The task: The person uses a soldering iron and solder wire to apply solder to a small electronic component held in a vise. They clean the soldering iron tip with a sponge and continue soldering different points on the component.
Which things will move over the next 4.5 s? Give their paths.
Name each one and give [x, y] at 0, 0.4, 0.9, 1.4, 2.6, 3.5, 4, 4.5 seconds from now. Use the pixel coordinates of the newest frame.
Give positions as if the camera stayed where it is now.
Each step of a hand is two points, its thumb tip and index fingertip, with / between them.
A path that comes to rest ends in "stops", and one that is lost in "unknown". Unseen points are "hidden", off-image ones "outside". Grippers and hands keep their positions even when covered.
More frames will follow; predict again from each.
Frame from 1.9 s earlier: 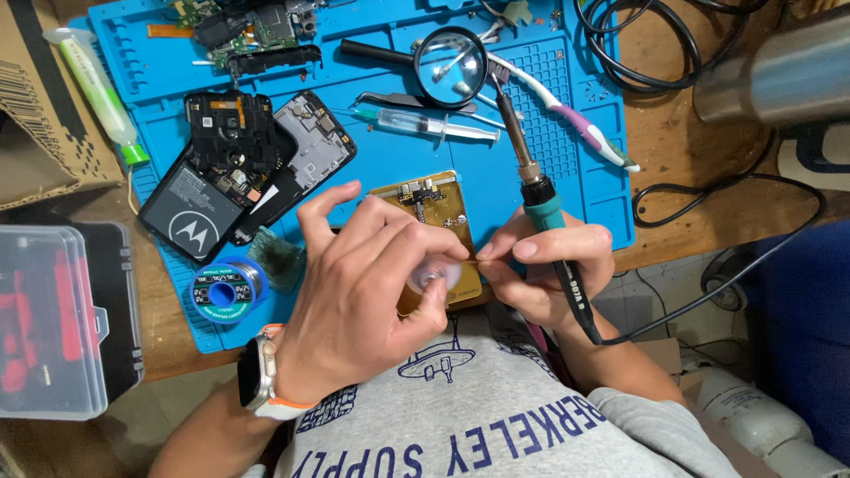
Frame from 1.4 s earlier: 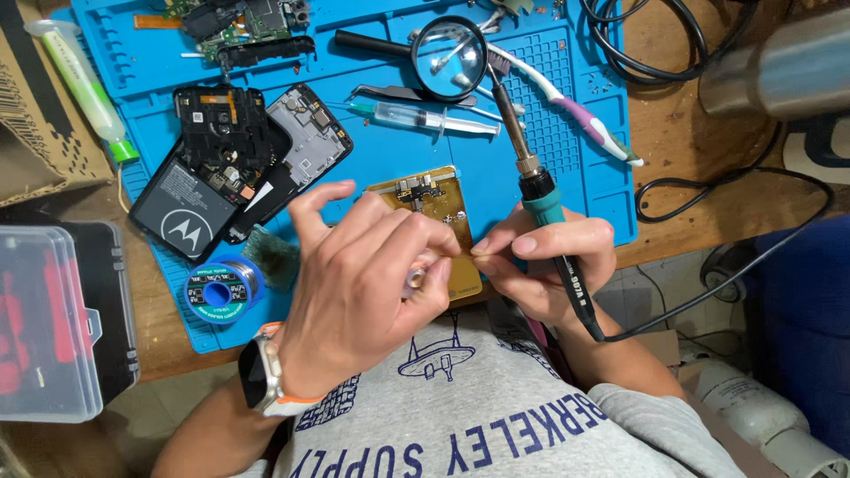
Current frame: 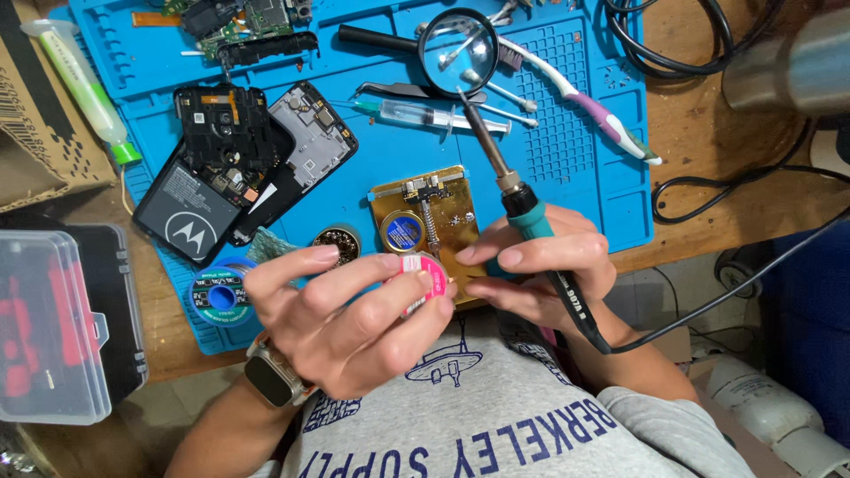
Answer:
teal and black soldering iron: [530, 222] [531, 223] [542, 208] [557, 213] [529, 254] [519, 249] stops
pink spool of copper solder wick: [418, 283] [425, 286] [419, 265] [391, 257] [403, 243] [400, 247] stops
left hand: [447, 292]/[447, 300] [460, 288]/[444, 308] [427, 284]/[437, 283] [418, 256]/[421, 260] [417, 252]/[431, 248] [430, 264]/[428, 254] stops
right hand: [468, 291]/[509, 260] [474, 286]/[520, 270] [485, 266]/[532, 249] [619, 294]/[576, 196] [544, 274]/[555, 257] [536, 266]/[542, 253] stops

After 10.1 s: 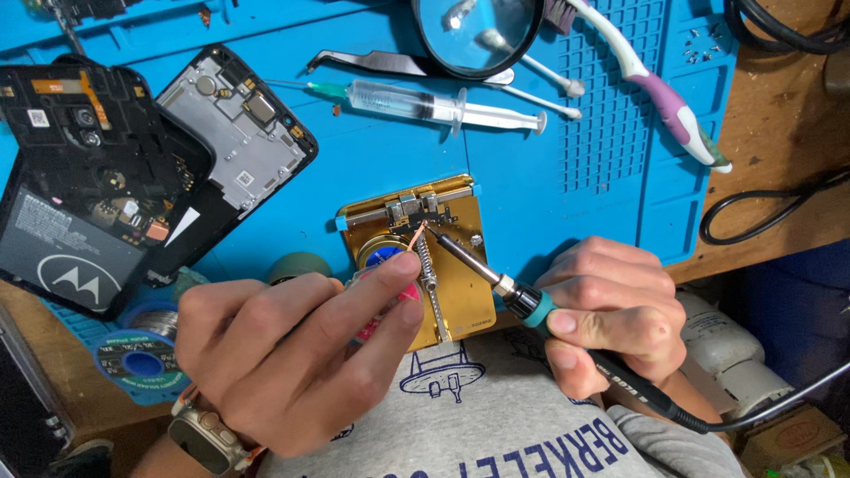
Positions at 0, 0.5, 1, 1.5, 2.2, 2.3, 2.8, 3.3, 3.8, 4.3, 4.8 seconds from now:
teal and black soldering iron: [539, 309] [541, 312] [539, 313] [542, 314] [541, 311] [540, 311] [543, 309] [544, 310] [546, 313] [547, 312] [600, 324]
pink spool of copper solder wick: [382, 303] [382, 302] [385, 306] [387, 307] [386, 298] [386, 298] [388, 296] [389, 295] [390, 296] [391, 297] [398, 313]
left hand: [404, 318]/[421, 302] [406, 328]/[424, 301] [424, 328]/[423, 303] [427, 328]/[427, 305] [411, 321]/[422, 304] [415, 316]/[422, 302] [415, 323]/[423, 307] [416, 324]/[427, 307] [418, 322]/[429, 305] [425, 321]/[430, 303] [431, 330]/[436, 326]
right hand: [558, 343]/[568, 321] [560, 343]/[568, 324] [560, 347]/[567, 325] [562, 347]/[571, 324] [563, 347]/[571, 322] [561, 347]/[568, 322] [562, 345]/[572, 321] [560, 344]/[573, 322] [563, 346]/[578, 326] [565, 344]/[577, 325] [630, 358]/[647, 334]

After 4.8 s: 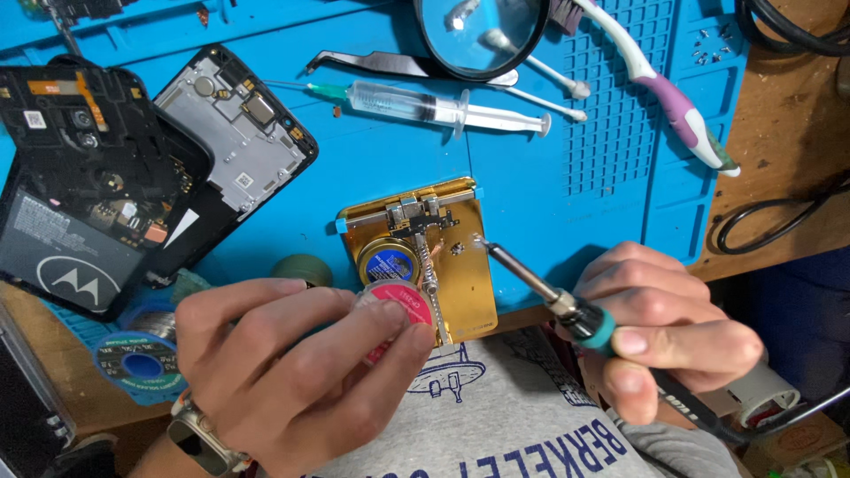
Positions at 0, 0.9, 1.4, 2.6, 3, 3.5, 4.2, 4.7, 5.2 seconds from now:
teal and black soldering iron: [599, 332] [562, 324] [549, 316] stops
pink spool of copper solder wick: [394, 319] [397, 299] stops
left hand: [428, 336]/[432, 333] [435, 319]/[433, 307] [428, 321]/[428, 306] [435, 325]/[432, 307] [433, 329]/[434, 305] [436, 332]/[437, 310] [433, 333]/[434, 311] [433, 326]/[434, 308] [429, 325]/[435, 305]
right hand: [630, 367]/[648, 343] [580, 358]/[591, 340] [570, 350]/[579, 327] stops

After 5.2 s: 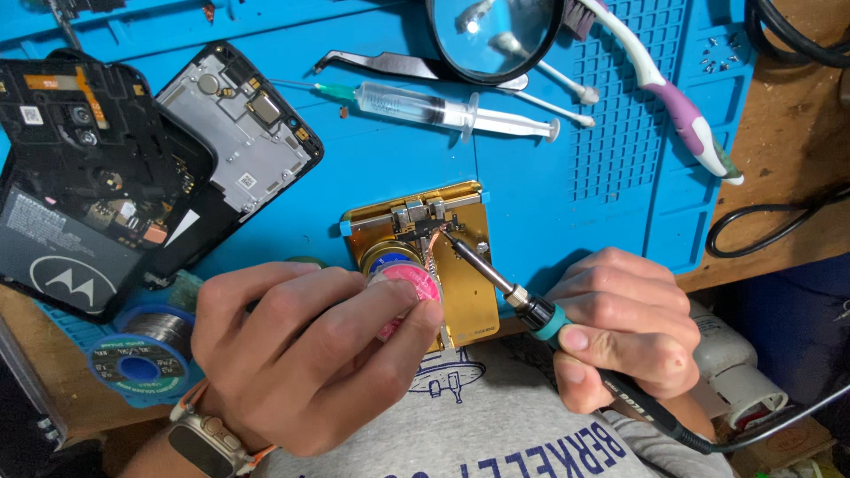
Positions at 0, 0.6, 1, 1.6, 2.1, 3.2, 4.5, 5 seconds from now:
teal and black soldering iron: [551, 324] [550, 324] [555, 324] [570, 333] [589, 332] [560, 322] stops
left hand: [435, 329]/[441, 310] [437, 333]/[439, 313] [439, 339]/[445, 316] [442, 335]/[447, 324] [450, 348]/[452, 332] [445, 324]/[448, 309] [448, 336]/[446, 323] [444, 337]/[448, 322]
right hand: [571, 356]/[586, 338] [566, 351]/[585, 339] [570, 353]/[587, 340] [587, 364]/[605, 347] [616, 361]/[635, 345] [580, 358]/[595, 333] stops

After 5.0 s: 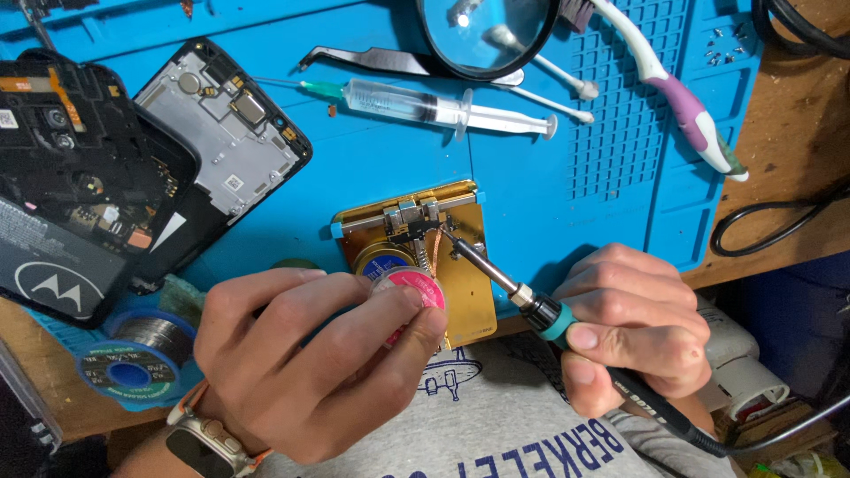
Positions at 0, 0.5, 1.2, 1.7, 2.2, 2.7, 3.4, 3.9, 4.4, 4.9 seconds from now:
teal and black soldering iron: [559, 324] [559, 324] [554, 332] [559, 333] [557, 330] [556, 328] [559, 327] [556, 327] [558, 329] [604, 342]
pink spool of copper solder wick: [408, 304] [407, 304] [401, 318] [402, 315] [403, 310] [405, 307] [403, 305] [406, 303] [404, 307] [410, 329]
left hand: [442, 339]/[445, 325] [443, 338]/[446, 323] [426, 320]/[435, 326] [437, 330]/[435, 331] [439, 333]/[438, 332] [439, 332]/[441, 328] [435, 332]/[437, 324] [441, 339]/[442, 323] [440, 334]/[437, 326] [445, 345]/[449, 355]
right hand: [580, 359]/[595, 337] [579, 356]/[593, 336] [578, 367]/[594, 345] [580, 364]/[592, 344] [576, 361]/[586, 339] [576, 360]/[591, 340] [575, 358]/[592, 338] [575, 360]/[592, 342] [574, 362]/[594, 342] [637, 378]/[656, 354]

